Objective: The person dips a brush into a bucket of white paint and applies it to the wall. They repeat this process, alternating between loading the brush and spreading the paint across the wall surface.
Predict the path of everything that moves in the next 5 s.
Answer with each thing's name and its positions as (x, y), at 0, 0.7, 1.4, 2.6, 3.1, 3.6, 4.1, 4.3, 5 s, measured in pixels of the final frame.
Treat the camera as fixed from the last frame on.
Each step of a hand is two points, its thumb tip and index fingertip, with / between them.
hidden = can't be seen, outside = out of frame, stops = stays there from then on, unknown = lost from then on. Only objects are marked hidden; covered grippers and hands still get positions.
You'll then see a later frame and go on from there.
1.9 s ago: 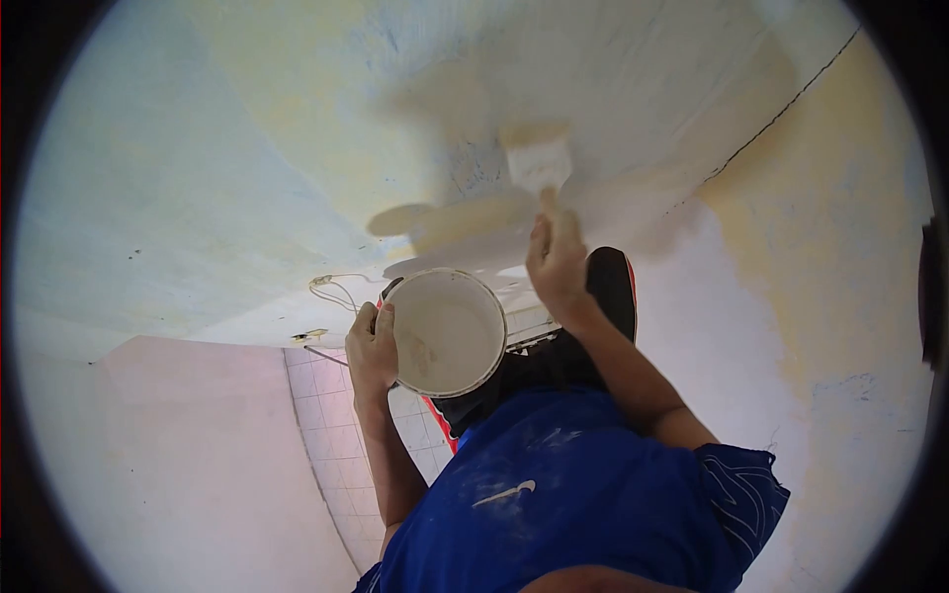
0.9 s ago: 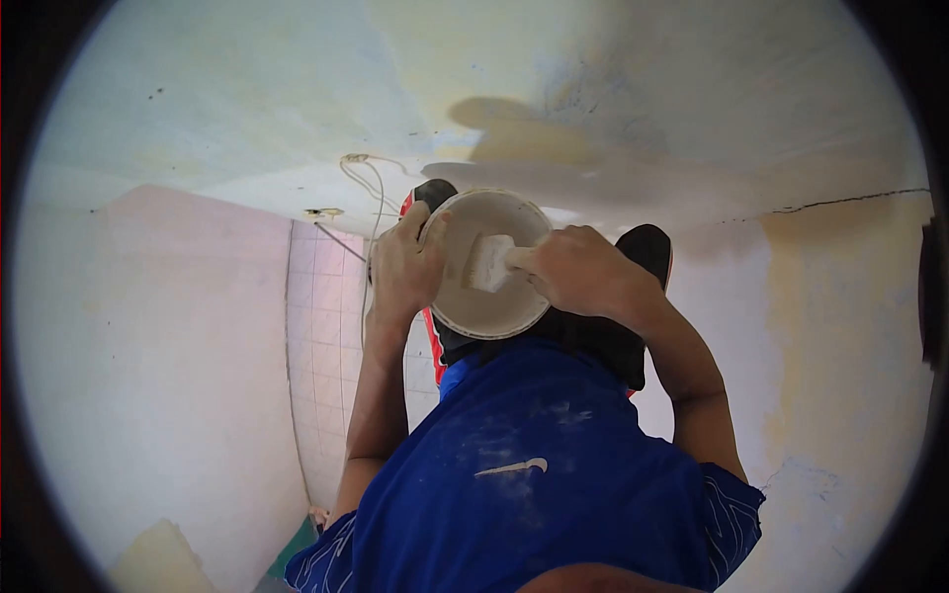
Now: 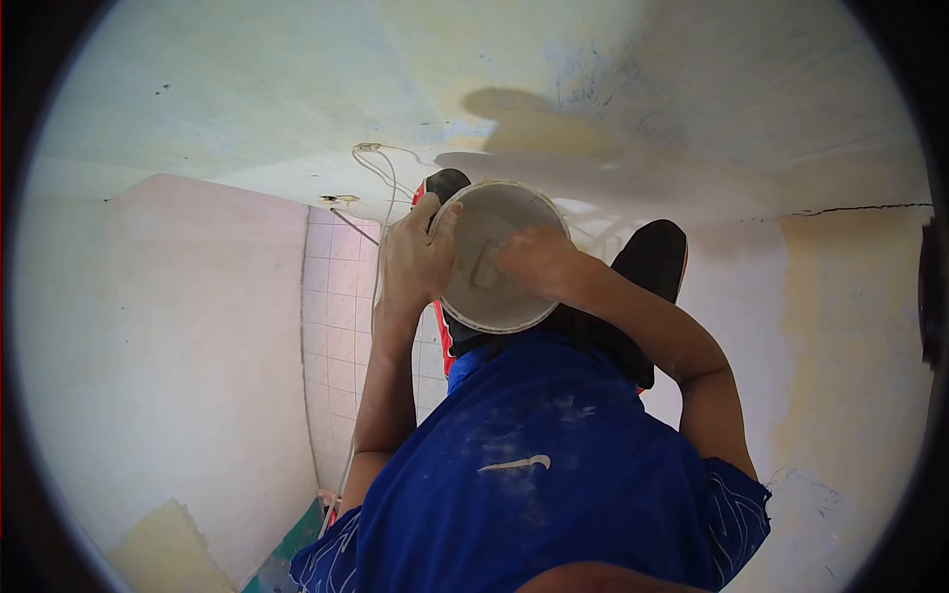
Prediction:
white paint bucket: (498, 256) (498, 253) (504, 247) (476, 259) stops
wide white paintbrush: (491, 265) (519, 234) (568, 245) (612, 148) (575, 185) (626, 119) (587, 153) (568, 183) (648, 36)
left hand: (455, 205)/(437, 229) (447, 200)/(428, 227) (457, 193)/(436, 222) (418, 210)/(405, 240) (421, 204)/(407, 236) (418, 208)/(404, 238) stops
right hand: (519, 273)/(516, 272) (570, 241)/(565, 228) (620, 264)/(607, 279) (610, 180)/(603, 191) (574, 209)/(570, 219) (629, 160)/(619, 169) (583, 184)/(577, 190) (568, 200)/(564, 210) (643, 97)/(627, 108)

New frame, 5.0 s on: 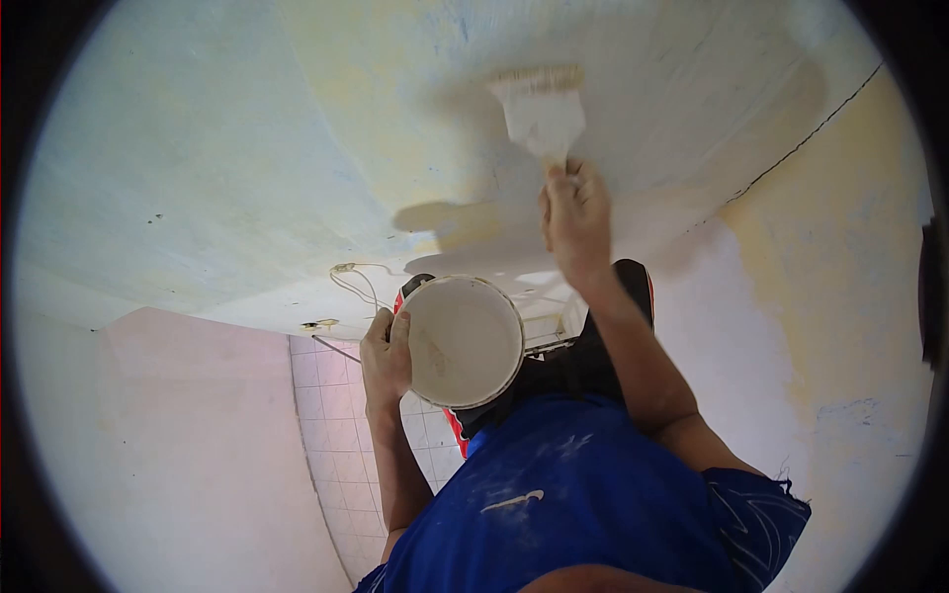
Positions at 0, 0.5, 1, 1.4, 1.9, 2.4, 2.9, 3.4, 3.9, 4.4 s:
wide white paintbrush: (544, 119) (554, 235) (596, 163) (561, 264) (635, 153) (525, 271) (514, 176) (491, 273) (492, 164) (496, 205)
right hand: (553, 168)/(545, 180) (558, 251)/(559, 263) (604, 204)/(597, 210) (564, 272)/(564, 281) (643, 201)/(634, 214) (530, 282)/(531, 292) (525, 218)/(520, 237) (494, 282)/(491, 293) (505, 193)/(502, 217) (502, 228)/(499, 244)

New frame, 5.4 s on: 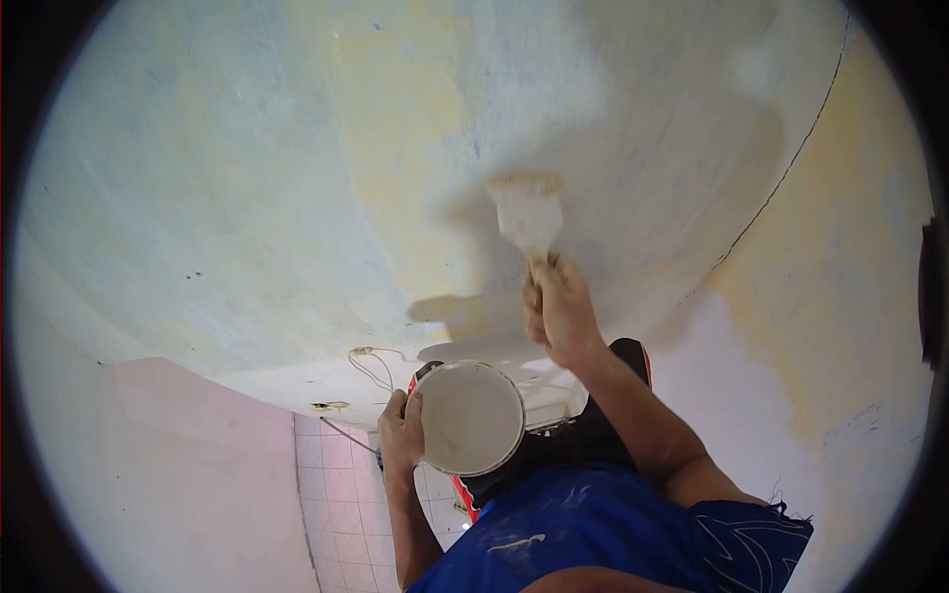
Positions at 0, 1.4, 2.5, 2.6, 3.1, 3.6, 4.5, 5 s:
wide white paintbrush: (529, 216) (633, 171) (696, 86) (672, 103) (573, 330) (564, 211) (602, 197) (543, 344)
right hand: (538, 256)/(537, 276) (654, 196)/(664, 215) (710, 130)/(712, 157) (687, 156)/(678, 171) (577, 342)/(580, 352) (575, 261)/(568, 272) (626, 255)/(616, 269) (587, 363)/(578, 370)

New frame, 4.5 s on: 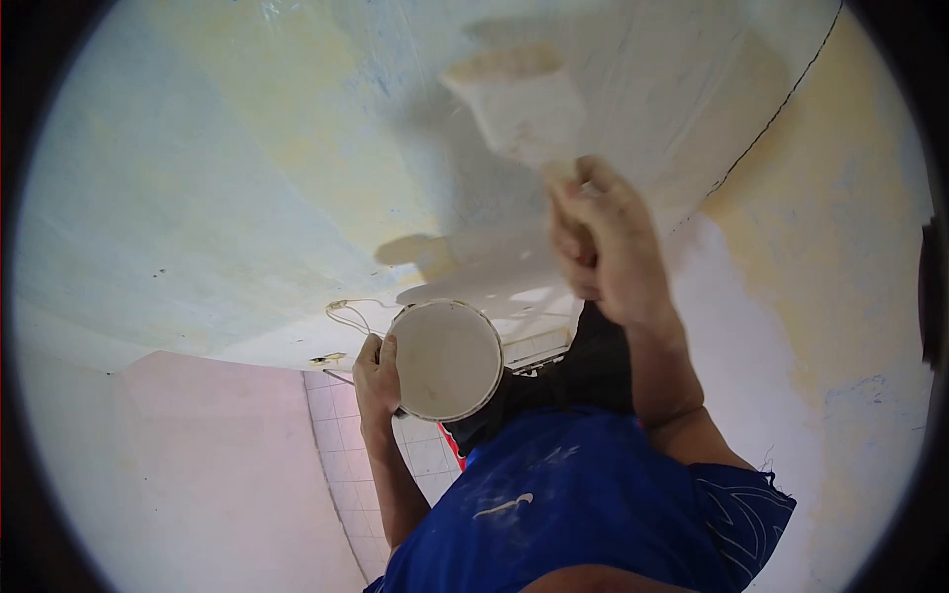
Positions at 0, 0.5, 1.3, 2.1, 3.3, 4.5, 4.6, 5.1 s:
white paint bucket: (445, 360) (449, 359) (474, 356) (476, 353) (474, 352) (471, 351) (469, 352) (455, 351)
wide white paintbrush: (528, 116) (499, 288) (510, 347) (523, 342) (768, 94) (736, 142) (691, 193) (508, 268)
left hand: (389, 335)/(386, 362) (395, 335)/(392, 357) (422, 324)/(412, 348) (427, 322)/(416, 349) (424, 321)/(413, 346) (421, 320)/(413, 345) (418, 320)/(409, 344) (405, 323)/(403, 332)
right hand: (566, 186)/(555, 203) (549, 308)/(541, 315) (546, 355)/(547, 358) (555, 351)/(554, 358) (784, 134)/(770, 143) (745, 178)/(739, 196) (703, 224)/(703, 240) (565, 277)/(558, 263)

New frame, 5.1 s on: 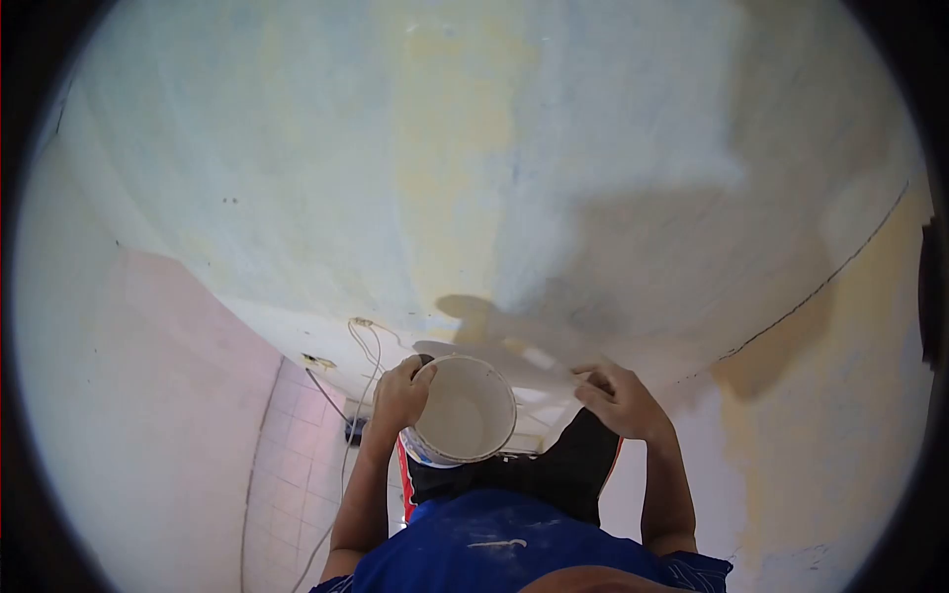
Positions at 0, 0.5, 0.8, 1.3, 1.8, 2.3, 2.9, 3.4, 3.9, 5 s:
white paint bucket: (461, 409) (445, 411) (444, 411) (442, 410) (445, 410) (436, 420) (419, 436) (406, 441) stops
wide white paintbrush: (541, 360) (456, 418) (448, 428) (447, 419) (490, 402) (507, 380) (472, 363) (466, 343) (465, 341) (442, 327)
left hand: (432, 367)/(424, 374) (423, 366)/(416, 374) (422, 366)/(412, 377) (420, 367)/(410, 377) (418, 369)/(413, 373) (396, 383)/(385, 399) (374, 403)/(367, 423) (353, 414)/(352, 436) stops
right hand: (584, 385)/(582, 372) (485, 418)/(481, 416) (477, 426)/(474, 424) (469, 418)/(466, 413) (528, 408)/(523, 418) (521, 410)/(514, 414) (471, 379)/(469, 385) (465, 369)/(464, 376) (463, 355)/(462, 365) (441, 345)/(441, 356)

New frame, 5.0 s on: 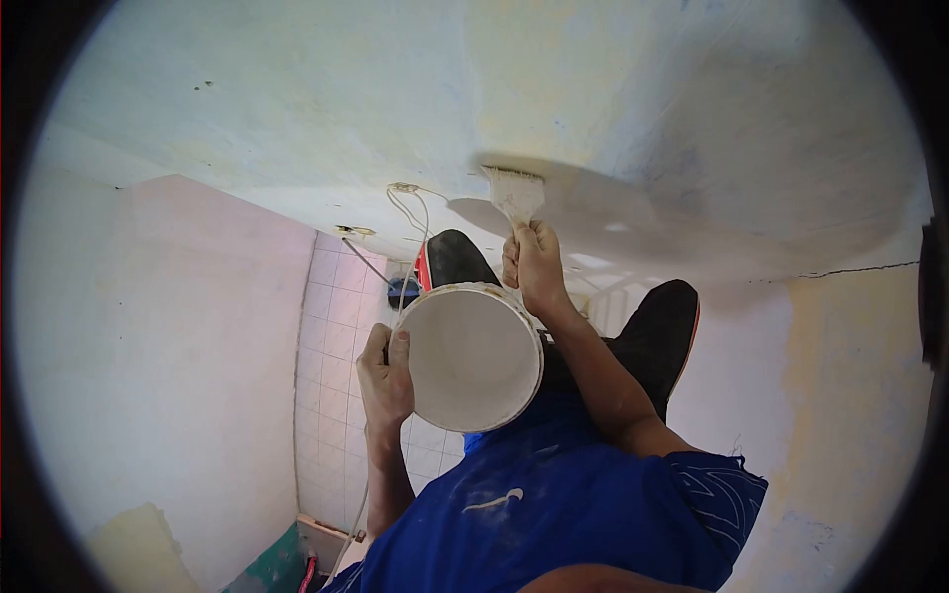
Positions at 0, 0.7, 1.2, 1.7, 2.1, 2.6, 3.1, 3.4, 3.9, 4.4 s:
white paint bucket: (469, 357) (468, 360) (467, 362) (470, 351) (478, 335) (475, 341) (472, 338) (476, 334) (467, 342) (429, 383)
wide white paintbrush: (517, 197) (501, 231) (495, 191) (523, 232) (497, 342) (468, 343) (491, 312) (527, 310) (576, 235) (517, 233)
left hand: (398, 329)/(398, 356) (399, 332)/(397, 360) (397, 338)/(394, 366) (404, 323)/(398, 347) (418, 302)/(411, 320) (420, 305)/(413, 323) (411, 308)/(406, 322) (415, 303)/(409, 320) (405, 314)/(397, 336) (354, 374)/(353, 402)
right hand: (516, 222)/(517, 238) (496, 245)/(500, 257) (491, 218)/(492, 230) (544, 254)/(546, 257) (557, 333)/(558, 324) (487, 341)/(492, 341) (550, 308)/(549, 297) (579, 307)/(570, 312) (595, 277)/(593, 286) (516, 255)/(512, 262)

